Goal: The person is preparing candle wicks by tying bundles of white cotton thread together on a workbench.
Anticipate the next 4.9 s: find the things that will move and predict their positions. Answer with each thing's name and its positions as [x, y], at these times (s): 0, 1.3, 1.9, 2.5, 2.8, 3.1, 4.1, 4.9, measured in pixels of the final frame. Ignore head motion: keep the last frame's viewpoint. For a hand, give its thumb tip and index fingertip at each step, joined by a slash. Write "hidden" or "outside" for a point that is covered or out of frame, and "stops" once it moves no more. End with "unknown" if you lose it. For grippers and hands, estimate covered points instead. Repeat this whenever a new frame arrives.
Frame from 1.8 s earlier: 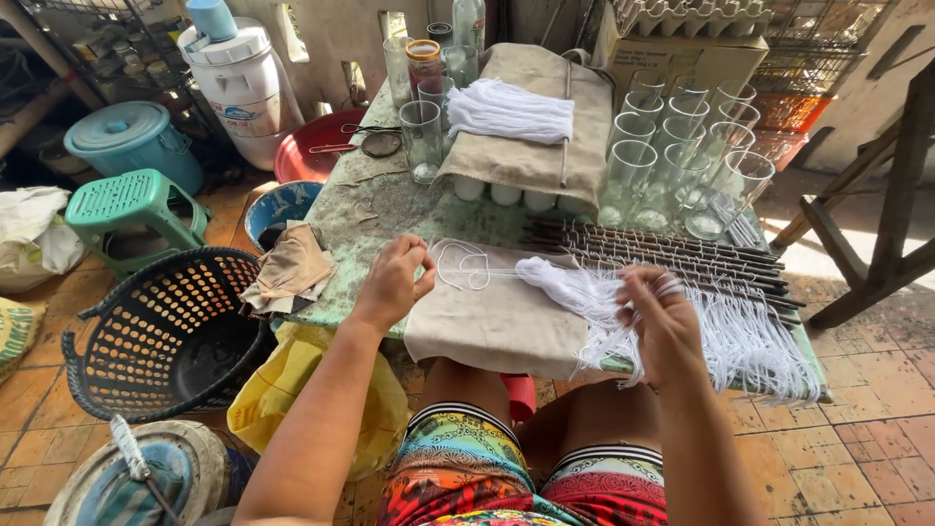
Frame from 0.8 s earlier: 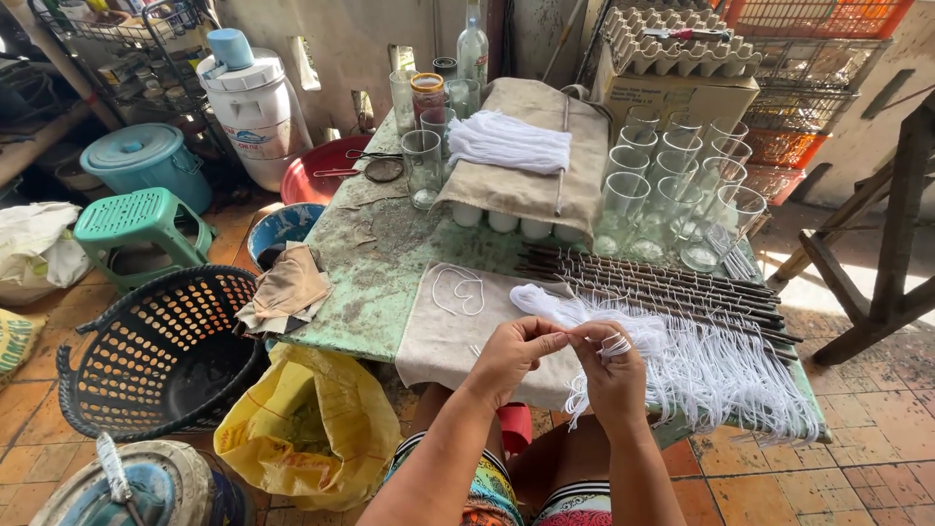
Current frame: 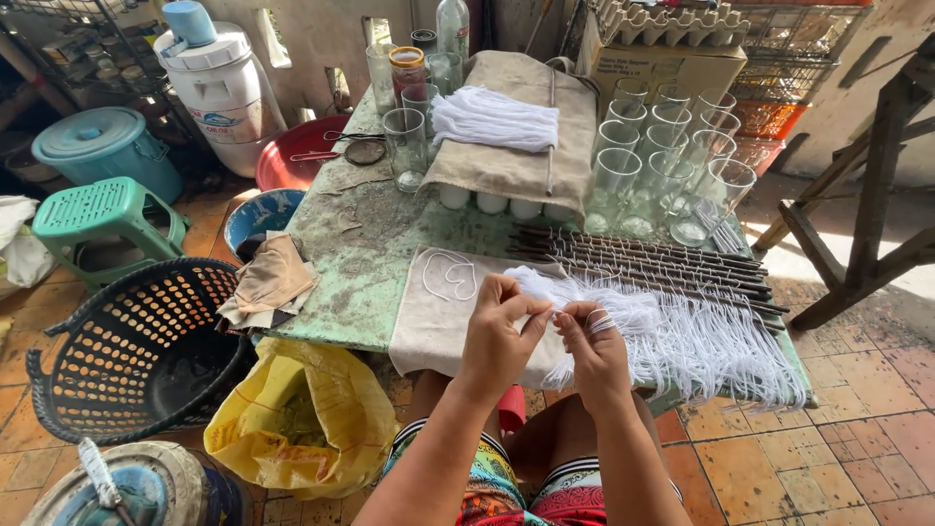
bunch of knotted white wicks: [589, 333] [589, 344] [587, 333] [555, 338] [599, 341] [601, 342] [594, 329] [576, 339]
white cotton strand: [449, 276] [449, 276] [453, 277] [503, 317] [526, 313] [506, 330] [486, 339] [503, 326]
white cotton strand: [552, 311] [569, 319] hidden hidden hidden hidden hidden hidden
left hand: [549, 308]/[547, 304] [561, 319]/[562, 311] [454, 300]/[448, 298] [499, 291]/[498, 282] [490, 304]/[489, 316] [425, 296]/[422, 296] [431, 323]/[423, 319] [548, 313]/[555, 295]
right hand: [563, 317]/[561, 317] [605, 320]/[587, 342] [557, 324]/[563, 290] [525, 343]/[519, 341] [576, 321]/[571, 324] [586, 325]/[584, 328] [566, 321]/[563, 308] [543, 329]/[560, 297]

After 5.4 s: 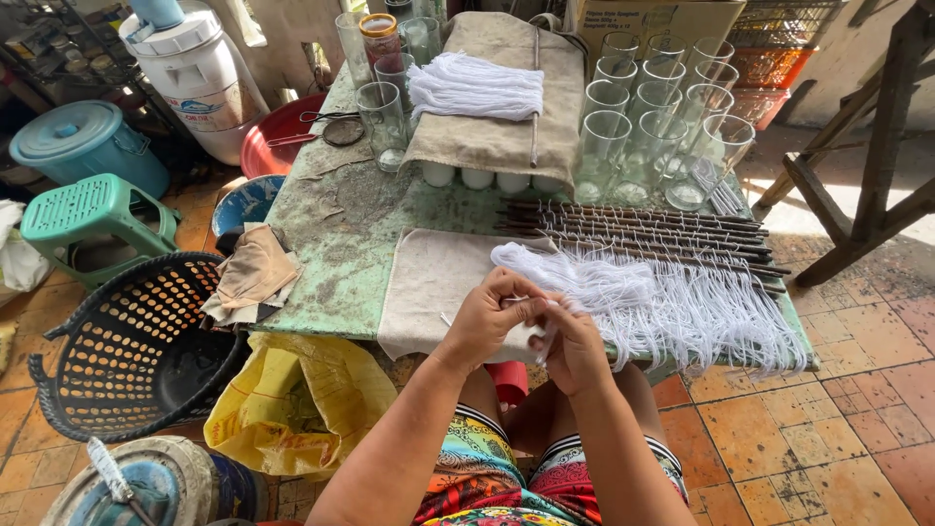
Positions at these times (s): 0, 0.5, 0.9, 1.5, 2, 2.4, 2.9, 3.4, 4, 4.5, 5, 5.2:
bunch of knotted white wicks: [546, 336] [568, 315] [576, 310] [563, 317] [568, 318] [635, 302] [560, 270] [545, 271] [547, 272] [546, 274] [548, 273] [586, 281]
white cotton strand: [526, 302] [535, 293] [552, 298] [555, 295] [548, 302] hidden hidden hidden hidden hidden hidden hidden
white cotton strand: hidden hidden hidden hidden hidden hidden hidden hidden hidden [507, 262] [397, 185] [453, 222]
left hand: [547, 298]/[546, 292] [535, 287]/[533, 283] [548, 300]/[549, 301] [547, 292]/[545, 287] [545, 296]/[550, 294] [555, 313]/[557, 321] [538, 247]/[533, 249] [480, 224]/[474, 226] [472, 179]/[470, 181] [511, 269]/[504, 268] [346, 129]/[346, 134] [440, 214]/[439, 218]
right hand: [544, 305]/[535, 297] [549, 296]/[545, 295] [554, 294]/[549, 296] [587, 283]/[573, 296] [543, 332]/[551, 310] [701, 246]/[667, 224] [521, 281]/[563, 232] [506, 291]/[548, 235] [509, 293]/[551, 238] [510, 295]/[549, 241] [509, 295]/[551, 240] [552, 269]/[564, 251]

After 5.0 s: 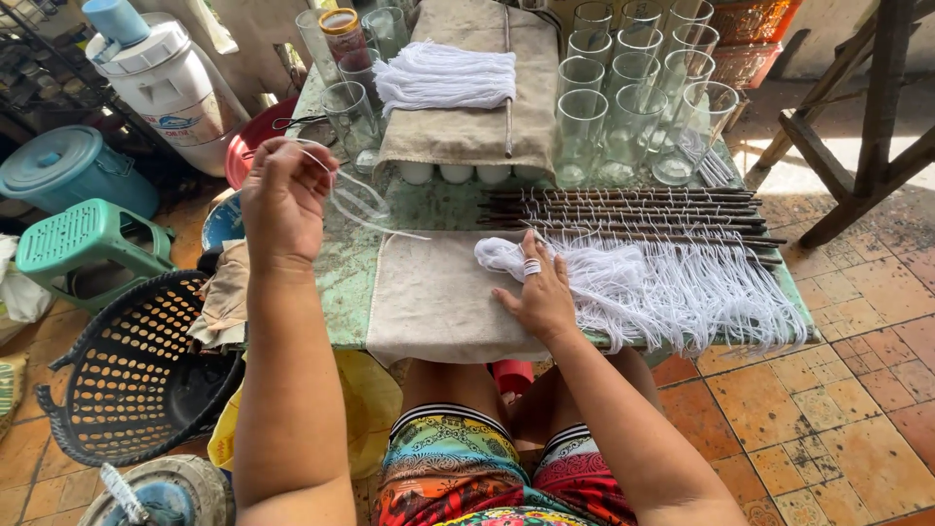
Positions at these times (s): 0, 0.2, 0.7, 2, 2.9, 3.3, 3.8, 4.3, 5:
bunch of knotted white wicks: [532, 267] [567, 275] [566, 316] [558, 337] [558, 331] [556, 334] [521, 363] [554, 325] [519, 352]
white cotton strand: [355, 197] [415, 231] [482, 298] [470, 309] [455, 326] [516, 313] [505, 302] [517, 307] [503, 330]
left hand: [293, 145]/[295, 150] [400, 224]/[400, 227] [405, 269]/[396, 264] [411, 311]/[405, 312] [508, 312]/[524, 303] [503, 315]/[503, 317] [501, 303]/[501, 296] [511, 312]/[513, 315] [509, 314]/[511, 309]
right hand: [494, 293]/[532, 233] [531, 265]/[541, 245] [539, 296]/[537, 299] [550, 303]/[547, 292] [510, 321]/[523, 294] [534, 310]/[545, 285] [521, 312]/[521, 309] [518, 312]/[527, 305] [508, 360]/[524, 372]

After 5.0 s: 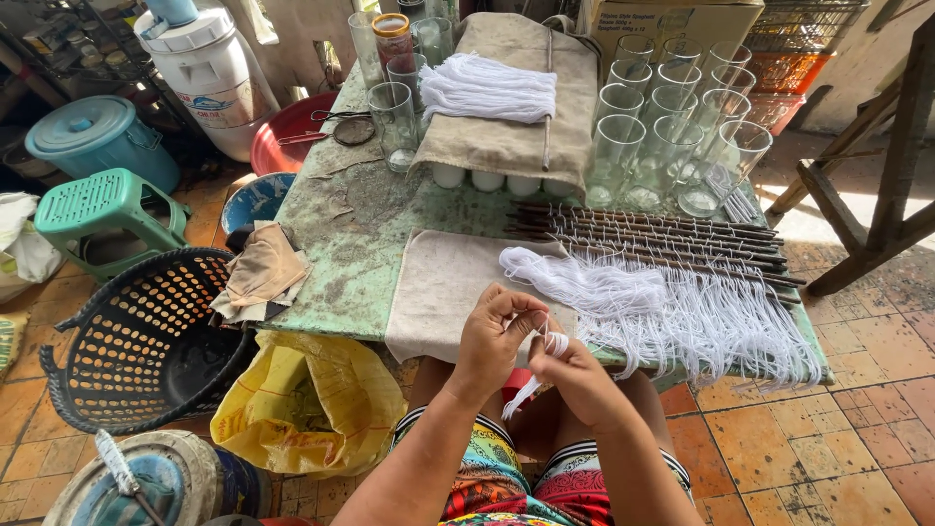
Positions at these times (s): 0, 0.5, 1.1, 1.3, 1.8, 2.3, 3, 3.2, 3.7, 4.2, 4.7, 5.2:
bunch of knotted white wicks: [546, 354] [660, 300] [561, 271] [556, 282] [550, 273] [561, 324] [569, 321] [568, 317] [590, 291] [581, 286] [528, 331] [562, 279]
white cotton strand: hidden hidden [489, 224] [357, 199] [474, 250] [482, 288] [490, 290] [491, 288] [496, 278] [521, 283] [511, 297] [523, 275]
left hand: [545, 314]/[547, 309] [535, 313]/[531, 318] [462, 213]/[468, 216] [291, 146]/[293, 149] [472, 241]/[467, 242] [409, 259]/[403, 252] [436, 281]/[432, 281] [433, 272]/[429, 272] [447, 258]/[451, 254] [530, 282]/[527, 287] [537, 292]/[537, 291] [517, 272]/[517, 259]
right hand: [536, 360]/[549, 374] [729, 252]/[735, 227] [541, 290]/[547, 235] [525, 294]/[525, 268] [514, 272]/[510, 262] [566, 295]/[566, 301] [581, 302]/[578, 304] [569, 299]/[568, 301] [565, 288]/[570, 281] [535, 284]/[535, 281] [529, 297]/[513, 284] [533, 278]/[531, 280]

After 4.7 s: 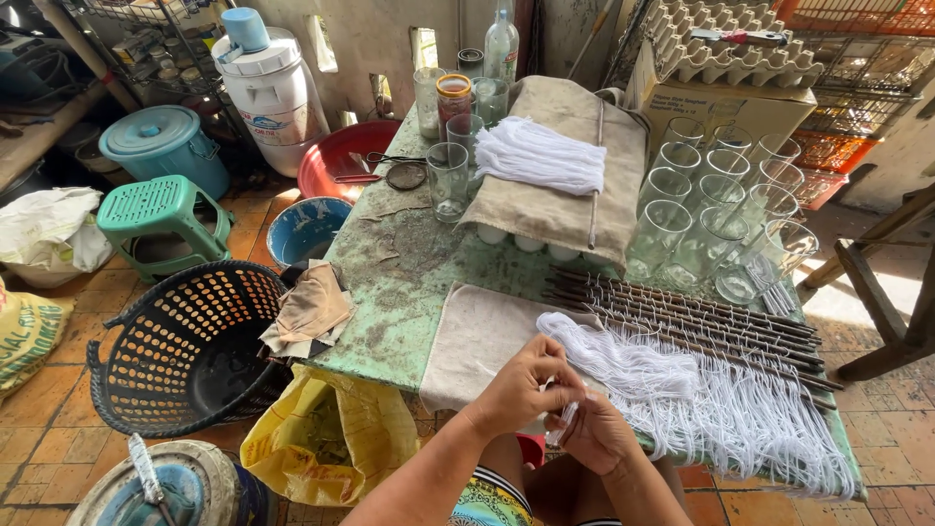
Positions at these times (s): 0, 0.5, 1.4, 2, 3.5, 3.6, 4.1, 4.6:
bunch of knotted white wicks: [564, 419] [605, 381] [592, 381] [741, 378] [627, 373] [595, 372] [613, 371] [615, 393]
white cotton strand: [552, 387] [569, 374] [575, 364] hidden hidden hidden hidden hidden
white cotton strand: hidden hidden hidden hidden [546, 360] [547, 358] [541, 348] [477, 331]
left hand: [581, 393]/[581, 392] [565, 373]/[567, 361] [573, 363]/[575, 361] [533, 341]/[532, 336] [516, 332]/[512, 333] [540, 341]/[537, 341] [498, 317]/[498, 319] [409, 276]/[409, 277]
right hand: [569, 387]/[552, 368] [577, 376]/[575, 377] [609, 359]/[601, 372] [818, 337]/[849, 304] [583, 359]/[587, 353] [551, 373]/[551, 351] [576, 372]/[575, 374] [593, 372]/[591, 367]

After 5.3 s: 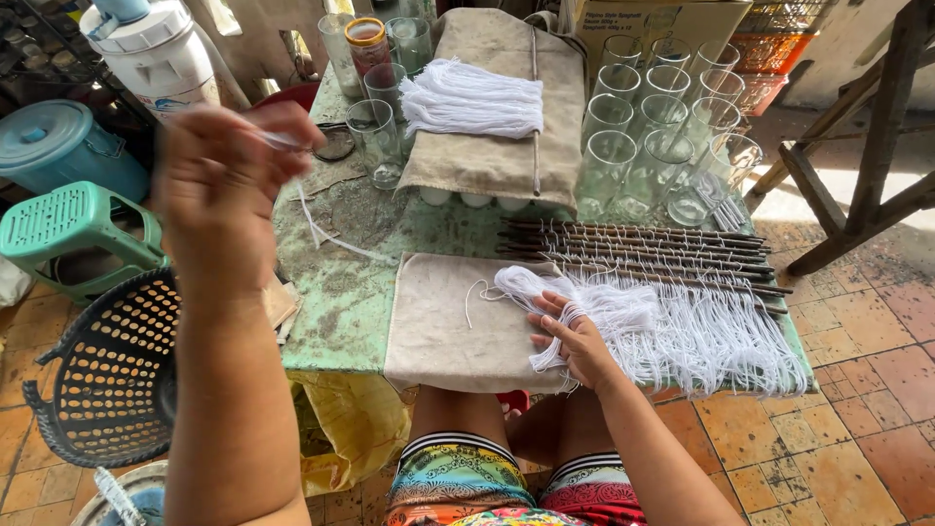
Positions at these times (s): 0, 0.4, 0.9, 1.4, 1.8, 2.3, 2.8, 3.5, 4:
bunch of knotted white wicks: [558, 336] [557, 336] [557, 334] [558, 338] [561, 325] [545, 324] [585, 368] [585, 367] [562, 355]
white cotton strand: [318, 226] [396, 300] [409, 295] [404, 297] [398, 302] [489, 334] [496, 322] [501, 330] [470, 335]
left hand: [269, 144]/[245, 138] [479, 289]/[480, 289] [432, 258]/[433, 262] [442, 272]/[443, 256] [465, 306]/[463, 306] [507, 328]/[503, 341] [414, 322]/[407, 328] [468, 338]/[463, 338] [411, 316]/[407, 318]
right hand: [545, 320]/[542, 295] [549, 313]/[543, 287] [545, 315]/[541, 291] [543, 317]/[539, 298] [535, 316]/[531, 302] [511, 328]/[510, 335] [599, 327]/[589, 329] [608, 327]/[602, 326] [538, 343]/[536, 342]

